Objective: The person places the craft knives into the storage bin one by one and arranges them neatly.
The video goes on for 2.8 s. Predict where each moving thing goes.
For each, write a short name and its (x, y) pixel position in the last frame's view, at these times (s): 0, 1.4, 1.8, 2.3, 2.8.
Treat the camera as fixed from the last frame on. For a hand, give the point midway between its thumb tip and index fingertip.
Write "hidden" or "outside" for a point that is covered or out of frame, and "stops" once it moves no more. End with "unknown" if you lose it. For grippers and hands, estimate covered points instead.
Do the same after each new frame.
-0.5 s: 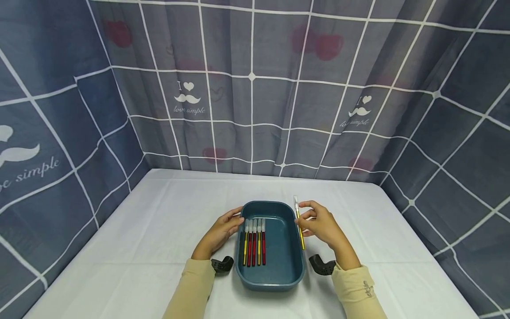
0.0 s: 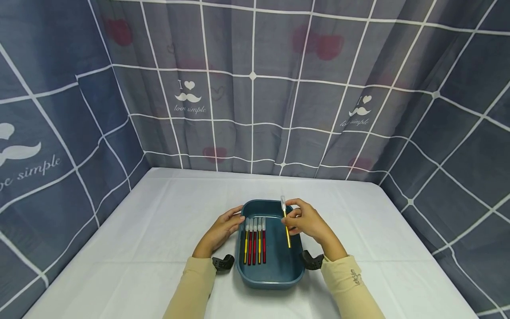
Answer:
yellow craft knife with clear cap: (286, 222) (271, 236) (269, 239) stops
right hand: (281, 214) (268, 230) (266, 233) stops

